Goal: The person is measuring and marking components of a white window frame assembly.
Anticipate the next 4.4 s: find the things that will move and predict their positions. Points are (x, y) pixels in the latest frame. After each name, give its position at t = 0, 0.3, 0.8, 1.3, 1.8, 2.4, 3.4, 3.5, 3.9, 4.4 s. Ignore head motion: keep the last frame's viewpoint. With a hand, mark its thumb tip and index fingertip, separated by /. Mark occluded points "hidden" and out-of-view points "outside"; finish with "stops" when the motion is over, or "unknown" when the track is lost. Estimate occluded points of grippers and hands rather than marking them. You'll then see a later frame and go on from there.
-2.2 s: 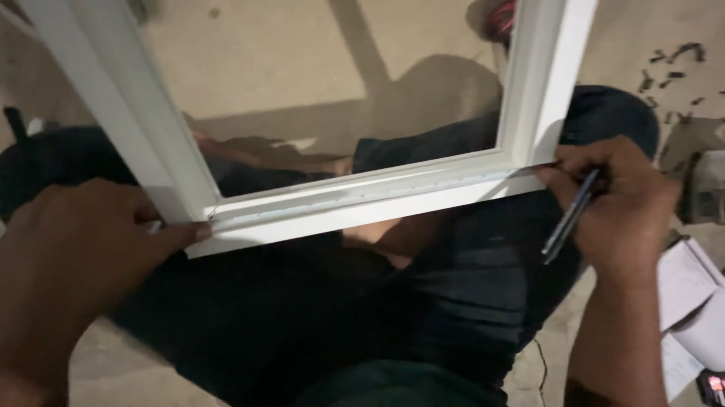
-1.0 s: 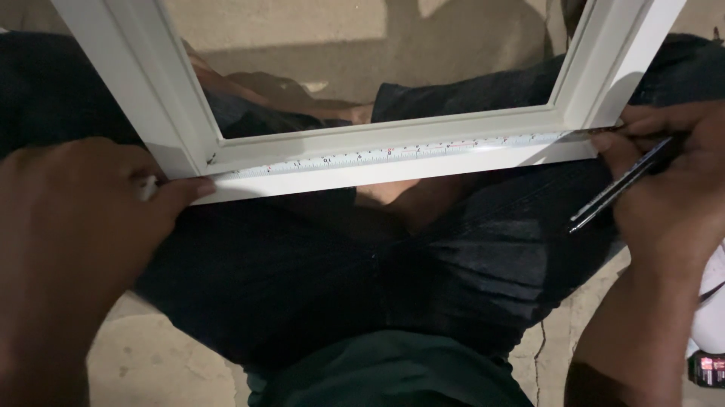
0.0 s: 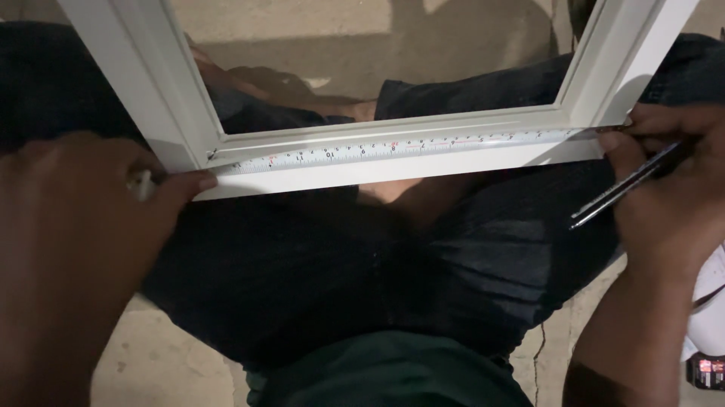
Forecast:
white window frame: (374, 90) (393, 91) (401, 82) (373, 84) (386, 89) (380, 97) (385, 91) (393, 91) (399, 87) (406, 88)
blue tape measure: (391, 150) (410, 147) (417, 144) (385, 157) (401, 165) (412, 162) (418, 146) (425, 148) (430, 151) (430, 153)
black and blue marker pen: (626, 185) (651, 172) (628, 206) (636, 221) (651, 203) (655, 204) (617, 258) (577, 266) (571, 256) (562, 252)
left hand: (204, 192)/(152, 188) (221, 187)/(159, 172) (215, 180)/(159, 173) (189, 191)/(141, 174) (203, 200)/(140, 188) (217, 188)/(184, 174) (227, 166)/(191, 161) (228, 165)/(193, 162) (225, 171)/(190, 171) (225, 169)/(199, 171)
right hand: (617, 152)/(647, 138) (642, 132)/(686, 131) (558, 163)/(528, 151) (546, 189)/(534, 169) (612, 163)/(646, 145) (615, 173)/(642, 153) (612, 212)/(620, 181) (586, 238)/(543, 191) (491, 191)/(522, 182) (490, 187)/(521, 192)

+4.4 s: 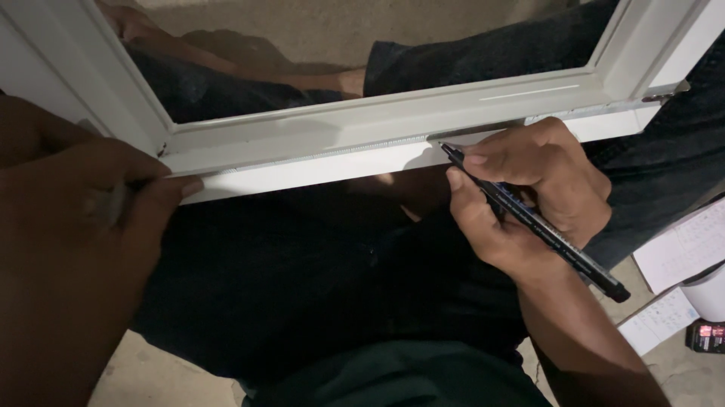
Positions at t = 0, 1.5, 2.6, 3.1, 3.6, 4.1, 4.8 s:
white window frame: (362, 79) outside outside outside hidden hidden hidden
blue tape measure: (397, 141) (449, 156) hidden hidden hidden hidden hidden
black and blue marker pen: (532, 220) hidden outside outside hidden hidden hidden
left hand: (189, 187)/(163, 193) (185, 125)/(173, 108) unknown
right hand: (455, 167)/(486, 167) (710, 110)/(671, 109) outside outside unknown

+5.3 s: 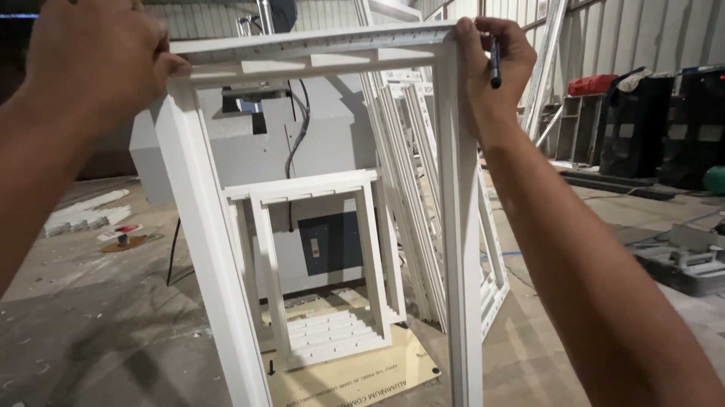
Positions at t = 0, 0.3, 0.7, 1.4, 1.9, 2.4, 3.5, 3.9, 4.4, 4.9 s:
white window frame: (331, 237) (336, 239) (336, 237) (338, 238) (338, 235) (336, 237) (335, 234) (329, 234) (341, 278) (355, 291)
blue tape measure: (317, 45) (314, 52) (316, 48) (319, 48) (319, 45) (319, 45) (322, 40) (168, 77) (287, 341) (255, 317)
black and blue marker pen: (495, 62) (488, 65) (484, 64) (484, 66) (485, 66) (486, 66) (487, 63) (486, 198) (467, 391) (477, 372)
left hand: (186, 69)/(151, 56) (186, 75)/(150, 68) (183, 74)/(148, 65) (179, 74)/(147, 60) (178, 72)/(144, 57) (176, 71)/(143, 56) (174, 66)/(140, 50) (187, 64)/(169, 71) outside outside
right hand: (462, 24)/(470, 24) (454, 27)/(473, 34) (436, 33)/(473, 42) (438, 33)/(476, 46) (441, 28)/(478, 44) (440, 30)/(479, 45) (442, 27)/(481, 42) (454, 179)/(472, 176) (436, 371)/(448, 363) (442, 355)/(454, 354)

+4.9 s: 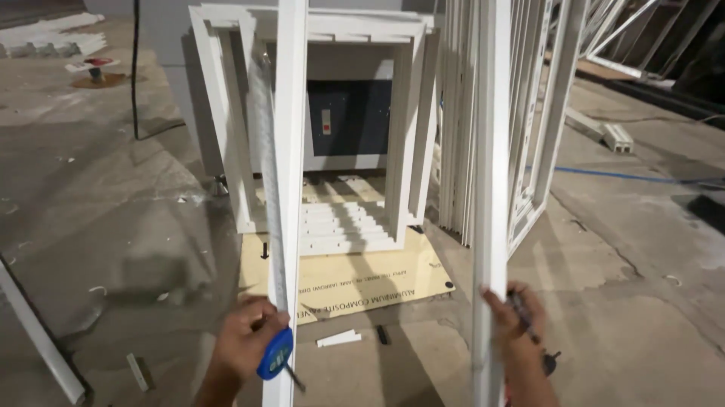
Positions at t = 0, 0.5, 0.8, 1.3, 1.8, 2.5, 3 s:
white window frame: (391, 203) (389, 218) (378, 256) (367, 348) outside outside outside
blue tape measure: (273, 215) (225, 200) (226, 241) outside outside outside outside
black and blue marker pen: (523, 317) (584, 358) (555, 363) (561, 349) outside outside outside
left hand: (283, 316)/(275, 324) (249, 372)/(231, 382) (257, 396)/outside (222, 399)/(211, 396) unknown
right hand: (484, 291)/(497, 292) (525, 324)/(526, 326) (507, 343)/(511, 344) (521, 322)/(521, 321) outside outside outside

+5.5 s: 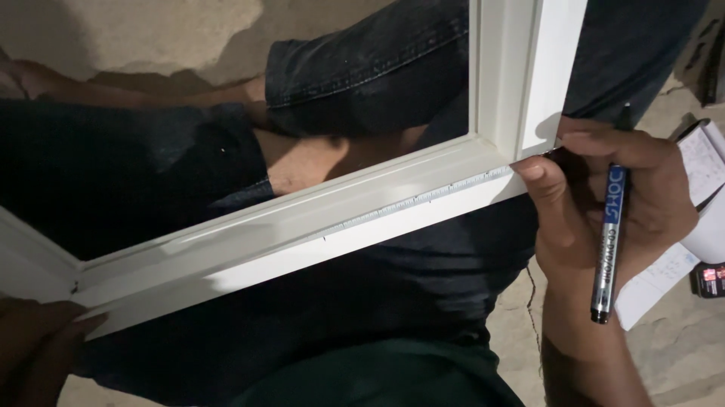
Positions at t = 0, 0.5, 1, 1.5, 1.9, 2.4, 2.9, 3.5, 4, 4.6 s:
white window frame: (266, 141) (264, 137) outside outside hidden hidden hidden hidden hidden hidden
blue tape measure: (328, 231) (329, 228) (351, 265) outside hidden outside hidden hidden hidden hidden
black and blue marker pen: (612, 220) (609, 216) (715, 255) outside hidden hidden hidden hidden hidden hidden
right hand: (529, 158)/(576, 147) (527, 153)/(574, 149) (705, 156)/(659, 126) outside unknown

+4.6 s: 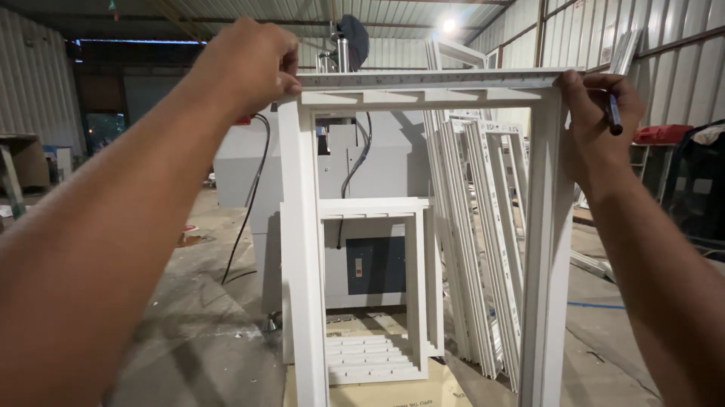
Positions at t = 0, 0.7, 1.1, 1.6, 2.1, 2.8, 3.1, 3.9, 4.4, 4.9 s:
black and blue marker pen: (612, 112) (620, 120) (625, 120) (625, 124) (621, 123) (624, 122) (624, 122) (628, 120) stops
right hand: (572, 76)/(580, 82) (577, 80)/(584, 89) (581, 81)/(590, 87) (582, 86)/(588, 100) (581, 87)/(590, 94) (586, 84)/(592, 98) (585, 83)/(591, 96) (587, 89)/(592, 104) (590, 84)/(599, 93) (590, 89)/(602, 95)

